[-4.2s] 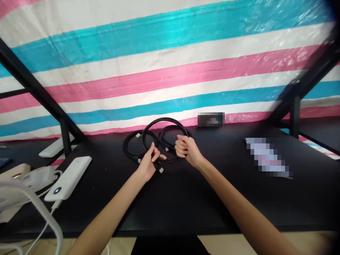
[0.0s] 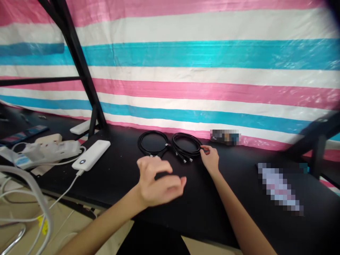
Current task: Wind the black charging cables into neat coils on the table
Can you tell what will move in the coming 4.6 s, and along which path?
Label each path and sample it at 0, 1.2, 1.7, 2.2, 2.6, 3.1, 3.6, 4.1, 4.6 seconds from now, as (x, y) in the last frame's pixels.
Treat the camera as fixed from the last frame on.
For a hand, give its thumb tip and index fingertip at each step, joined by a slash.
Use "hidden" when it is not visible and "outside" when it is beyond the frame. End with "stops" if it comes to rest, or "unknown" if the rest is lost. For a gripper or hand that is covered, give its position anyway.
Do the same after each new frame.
black charging cable: (153, 143) (155, 142) (148, 147) (150, 147) (159, 155) (173, 156) (170, 172) (170, 174) (179, 150)
right hand: (202, 150)/(201, 147) (201, 148)/(199, 145) (200, 148)/(198, 145) (176, 151)/(175, 141) (183, 153)/(181, 166) (183, 143)/(181, 149) (178, 153)/(181, 160) (174, 154)/(177, 150) (197, 139)/(195, 140)

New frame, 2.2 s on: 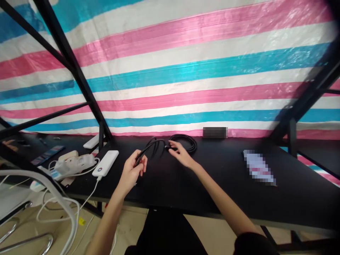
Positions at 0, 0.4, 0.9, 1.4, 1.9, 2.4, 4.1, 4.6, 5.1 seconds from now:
black charging cable: (151, 150) (157, 154) (171, 156) (171, 171) (172, 172) (176, 151) (186, 119) (194, 116) (179, 119)
left hand: (143, 166)/(142, 162) (142, 148)/(139, 155) (164, 144)/(161, 147) (164, 150)/(160, 156) (165, 152)/(166, 149) (165, 148)/(165, 148) (162, 132)/(150, 137) (134, 115)/(131, 123) (124, 109)/(123, 117)
right hand: (172, 150)/(171, 143) (174, 151)/(175, 161) (177, 143)/(176, 148) (175, 152)/(179, 157) (172, 153)/(175, 150) (186, 138)/(186, 139) (223, 99)/(215, 104) unknown

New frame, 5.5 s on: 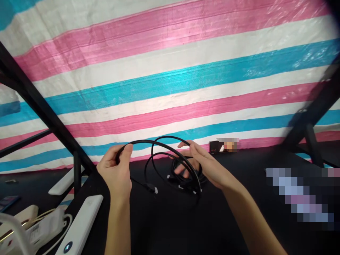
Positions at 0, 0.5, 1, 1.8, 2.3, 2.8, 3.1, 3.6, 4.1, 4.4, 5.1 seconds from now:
black charging cable: (167, 159) (197, 169) (193, 166) (181, 149) (183, 164) (176, 153) (183, 149) (187, 142) (172, 148) (173, 155) (186, 150)
left hand: (131, 144)/(129, 148) (157, 156)/(155, 159) (180, 154)/(174, 153) (159, 141)/(161, 154) (162, 141)/(159, 159) (142, 137)/(143, 155) (157, 142)/(157, 161) (165, 145)/(166, 156) (154, 141)/(154, 151) (157, 141)/(159, 149) (167, 149)/(161, 144)
right hand: (188, 144)/(177, 148) (219, 143)/(203, 136) (201, 146)/(199, 143) (209, 130)/(197, 140) (198, 137)/(186, 140) (195, 139)/(198, 152) (208, 133)/(223, 153) (221, 132)/(228, 157) (196, 143)/(209, 163) (193, 139)/(191, 143) (215, 133)/(224, 153)

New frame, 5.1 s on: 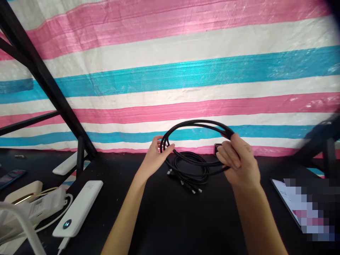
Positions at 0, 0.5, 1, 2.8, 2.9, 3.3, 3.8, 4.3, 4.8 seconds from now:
black charging cable: (197, 147) (193, 144) (189, 151) (194, 162) (198, 164) (195, 165) (191, 167) (163, 175) (157, 174)
black charging cable: (190, 167) (190, 167) (190, 167) (190, 167) (190, 167) (190, 167) (190, 169) (160, 176) (157, 175)
black charging cable: (190, 170) (190, 170) (190, 170) (190, 170) (190, 170) (190, 170) (190, 172) (160, 179) (157, 177)
left hand: (173, 145)/(167, 139) (172, 138)/(172, 152) (172, 145)/(161, 156) (184, 159)/(181, 160) (183, 159)/(181, 160) (173, 148)/(174, 143) (163, 143)/(167, 146) (182, 194)/(175, 170) (175, 186)/(169, 170)
right hand: (231, 133)/(237, 156) (223, 129)/(211, 132) (199, 137)/(202, 134) (198, 158)/(201, 155) unknown

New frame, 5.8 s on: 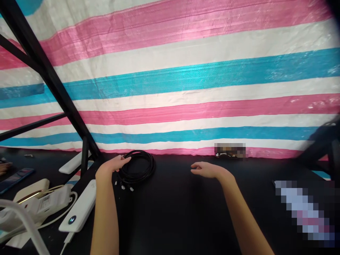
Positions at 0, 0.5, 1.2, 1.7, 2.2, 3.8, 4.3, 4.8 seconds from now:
black charging cable: (137, 164) (136, 164) (135, 166) (135, 166) (136, 163) (116, 146) (138, 137) (166, 151)
left hand: (132, 156)/(125, 163) (133, 155)/(127, 162) (141, 158)/(136, 160) (156, 174)/(151, 169) (148, 167)/(145, 168) (114, 135)/(113, 133) (119, 131)/(121, 126) (149, 135)/(150, 132)
right hand: (192, 169)/(191, 167) (193, 174)/(192, 172) (192, 173)/(192, 172) (192, 173)/(192, 171) (192, 172)/(192, 170) (191, 170)/(190, 167) (178, 158)/(175, 152) (183, 148)/(177, 146)

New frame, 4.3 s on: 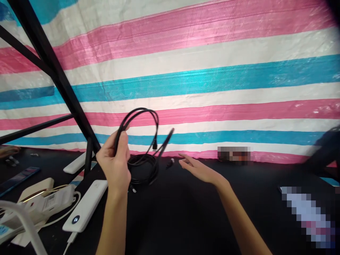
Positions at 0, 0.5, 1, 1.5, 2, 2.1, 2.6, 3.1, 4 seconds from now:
black charging cable: (143, 138) (171, 152) (178, 154) (178, 159) (175, 147) (170, 144) (150, 155) (149, 157) (154, 155)
left hand: (126, 132)/(128, 128) (154, 137)/(155, 134) (173, 144)/(173, 141) (153, 135)/(155, 139) (101, 135)/(104, 136) (92, 140)/(95, 139) (63, 156)/(67, 152) (73, 151)/(76, 156) (86, 147)/(87, 150)
right hand: (181, 161)/(178, 154) (186, 151)/(180, 148) (185, 156)/(176, 148) (205, 145)/(194, 144) (237, 137)/(231, 139) (245, 138)/(234, 136) (215, 162)/(211, 172) (202, 167)/(195, 163) (212, 157)/(193, 147)

